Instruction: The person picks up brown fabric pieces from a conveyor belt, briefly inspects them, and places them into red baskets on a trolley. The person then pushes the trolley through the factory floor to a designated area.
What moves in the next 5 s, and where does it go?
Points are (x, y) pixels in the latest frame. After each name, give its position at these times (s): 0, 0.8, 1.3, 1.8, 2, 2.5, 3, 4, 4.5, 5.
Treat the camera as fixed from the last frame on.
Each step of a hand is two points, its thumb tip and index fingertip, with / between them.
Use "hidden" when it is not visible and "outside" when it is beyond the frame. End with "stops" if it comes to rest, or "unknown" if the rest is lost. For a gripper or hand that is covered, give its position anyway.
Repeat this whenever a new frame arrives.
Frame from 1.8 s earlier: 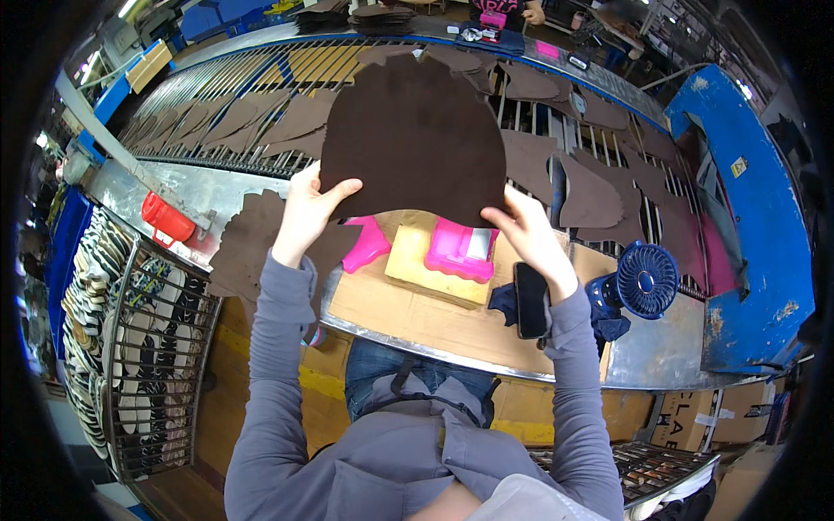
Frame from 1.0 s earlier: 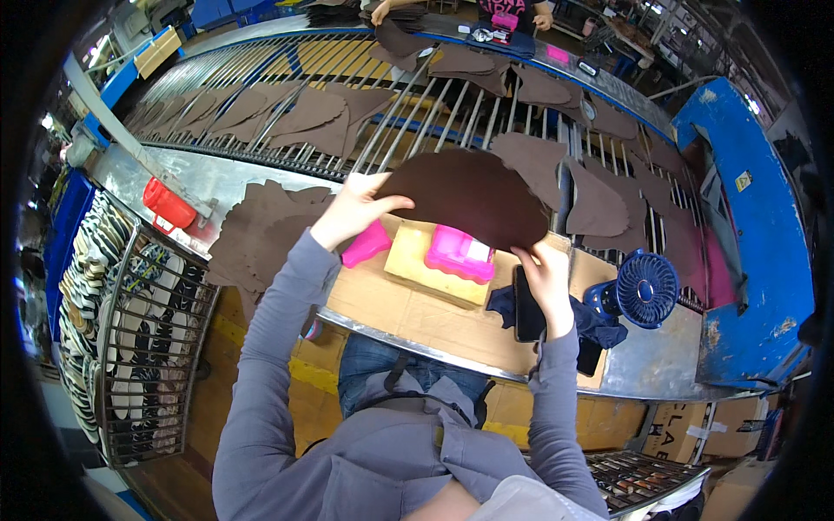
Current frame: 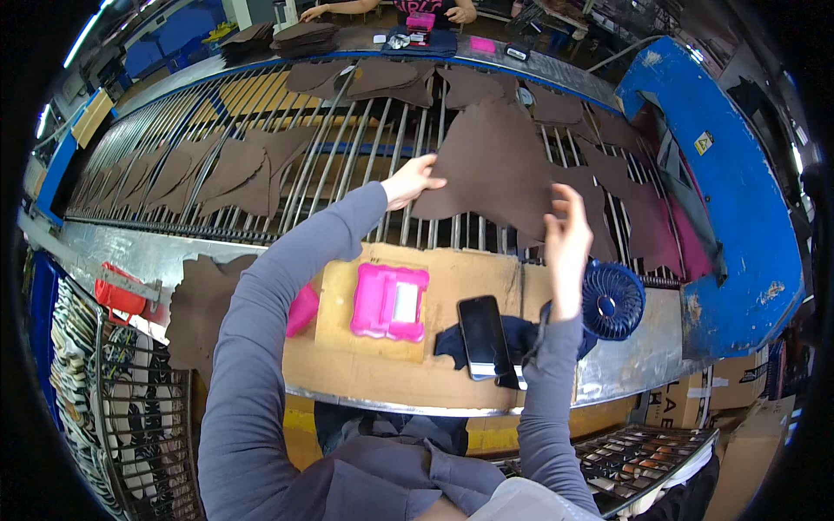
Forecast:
brown fabric piece: (493, 163) (467, 210) stops
brown fabric piece: (206, 313) (234, 331) (206, 354) (208, 290) (298, 266) (306, 253) (447, 287) (467, 82) (521, 139) (496, 147)
brown fabric piece: hidden hidden hidden (154, 393) (154, 393) (154, 393) (154, 393) (154, 393) (154, 393) (156, 350)
left hand: (448, 185)/(454, 168) (236, 310)/(208, 291) (245, 363)/(231, 354) (202, 307)/(192, 280) (249, 281)/(248, 258) (249, 268)/(250, 252) (366, 279)/(377, 263) (388, 33)/outside (219, 329)/(199, 327) (230, 344)/(204, 351)
right hand: (556, 220)/(563, 193) (551, 297)/(550, 280) (466, 346)/(457, 326) (382, 294)/(360, 276) (411, 287)/(395, 278) (401, 286)/(386, 276) (490, 316)/(482, 308) (521, 53)/(516, 43) (515, 164)/(525, 169) (530, 97)/(545, 88)

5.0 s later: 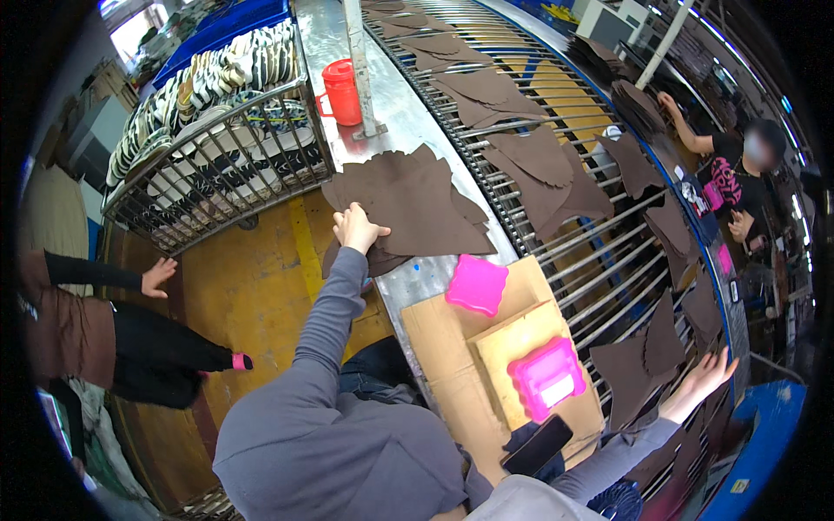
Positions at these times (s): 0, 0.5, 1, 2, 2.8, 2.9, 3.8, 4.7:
brown fabric piece: (410, 208) (476, 189) (609, 347) (603, 409) (698, 450) (713, 391) (640, 353) (640, 353)
black smartphone: (537, 447) (537, 447) (537, 447) (537, 447) (537, 447) (537, 447) (537, 447) (595, 504)
left hand: (384, 233)/(359, 210) (429, 114)/(433, 94) (533, 274)/(541, 261) (568, 345)/(577, 340) (684, 389)/(720, 366) (686, 275)/(706, 232) (346, 151)/(348, 131) (210, 277)/(211, 263)
right hand: (725, 352)/(734, 354) (627, 326)/(644, 293) (595, 382)/(603, 358) (570, 440)/(581, 419) (677, 493)/(698, 473) (697, 439)/(717, 421) (575, 447)/(597, 444) (596, 512)/(625, 482)

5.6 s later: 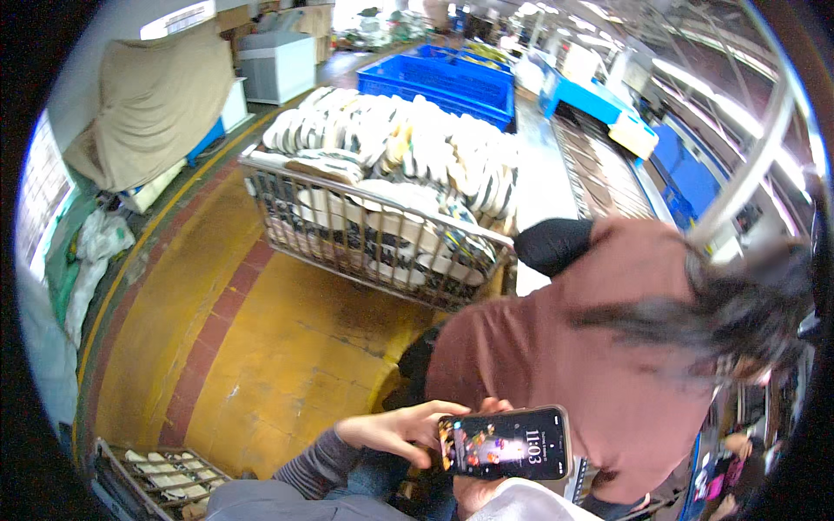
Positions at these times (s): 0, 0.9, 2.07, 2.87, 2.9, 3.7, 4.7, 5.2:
black smartphone: (503, 444) (165, 214) hidden hidden hidden hidden hidden hidden
left hand: (437, 456)/(469, 416) (139, 180)/(148, 176) (224, 129)/(225, 132) (314, 61)/(315, 64) (315, 61)/(316, 64) (369, 46)/(370, 48) (416, 41)/(417, 42) (402, 42)/(401, 44)
right hand: (525, 483)/(523, 410) (183, 187)/(154, 215) (269, 92)/(271, 100) (330, 61)/(332, 65) (334, 59)/(336, 63) (384, 45)/(386, 48) (423, 45)/(425, 47) (441, 38)/(442, 38)

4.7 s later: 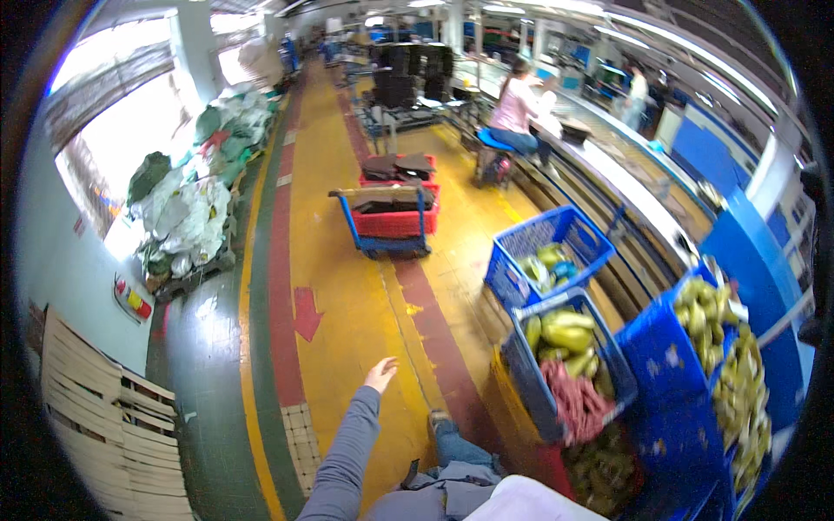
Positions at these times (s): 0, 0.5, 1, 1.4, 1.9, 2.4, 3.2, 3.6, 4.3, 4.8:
blue trolley with red baskets: (394, 212) (394, 212) (400, 192) (393, 198) (385, 206) (368, 227) (359, 268) (364, 282) (370, 259) (366, 223)
left hand: (396, 369)/(395, 360) (301, 323)/(298, 324) (351, 215)/(355, 207) (344, 226)/(348, 225) (318, 230)/(321, 228) (290, 255)/(293, 251) (276, 346)/(277, 342) (301, 387)/(303, 387) (336, 349)/(336, 346) (347, 277)/(347, 279)
right hand: (511, 453)/(515, 445) (454, 259)/(454, 255) (415, 216)/(412, 205) (413, 234)/(414, 232) (380, 239)/(381, 241) (350, 271)/(351, 268) (360, 353)/(359, 355) (396, 377)/(398, 377) (433, 321)/(429, 322) (430, 253)/(427, 255)

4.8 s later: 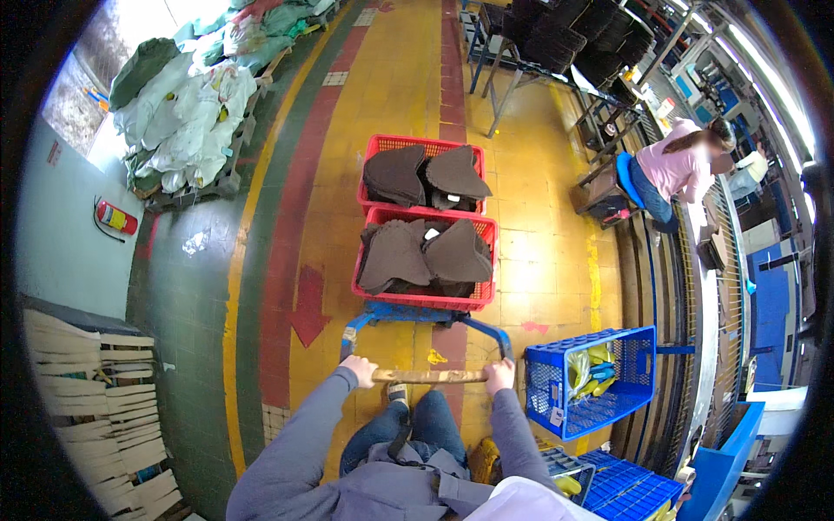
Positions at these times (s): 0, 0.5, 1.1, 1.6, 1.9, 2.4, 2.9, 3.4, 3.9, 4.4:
blue trolley with red baskets: (425, 237) (436, 147) (425, 71) (415, 31) (411, 14) outside outside outside outside outside
left hand: (372, 382)/(371, 374) (404, 264)/(401, 260) (409, 140)/(404, 140) (393, 71)/(390, 75) (392, 45)/(389, 48) (385, 18)/(385, 20) (381, 4)/(381, 5) outside outside outside
right hand: (490, 374)/(486, 374) (511, 254)/(506, 253) (497, 142)/(493, 143) (469, 79)/(465, 80) (458, 52)/(455, 52) (440, 23)/(438, 24) (435, 2)/(434, 3) outside outside outside

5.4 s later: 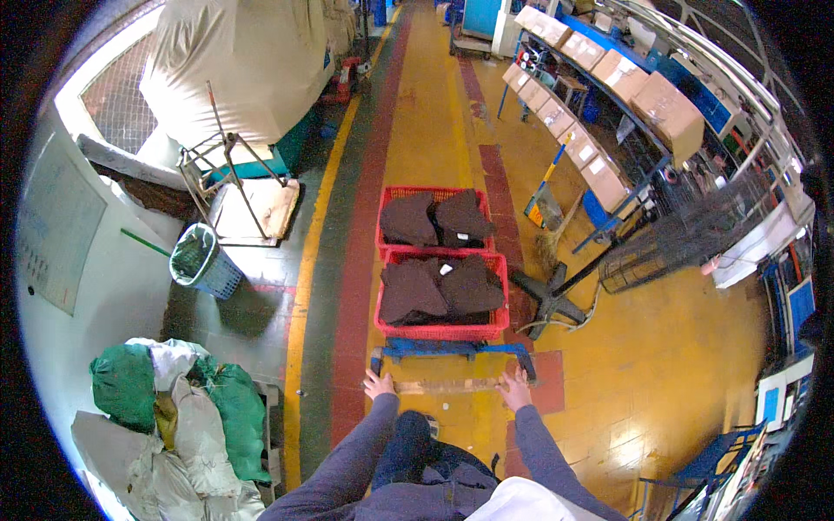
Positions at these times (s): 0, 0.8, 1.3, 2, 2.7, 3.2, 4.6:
blue trolley with red baskets: (440, 271) (444, 134) (441, 91) (435, 55) (429, 33) (424, 24) (417, 9)
left hand: (386, 379)/(385, 376) (400, 202)/(397, 201) (408, 140)/(406, 138) (413, 84)/(411, 84) (413, 50)/(412, 52) (411, 39)/(410, 41) (404, 17)/(404, 18)
right hand: (496, 388)/(504, 373) (488, 203)/(496, 190) (478, 131)/(484, 125) (465, 76)/(469, 73) (454, 47)/(457, 45) (447, 34)/(450, 33) (435, 16)/(437, 17)

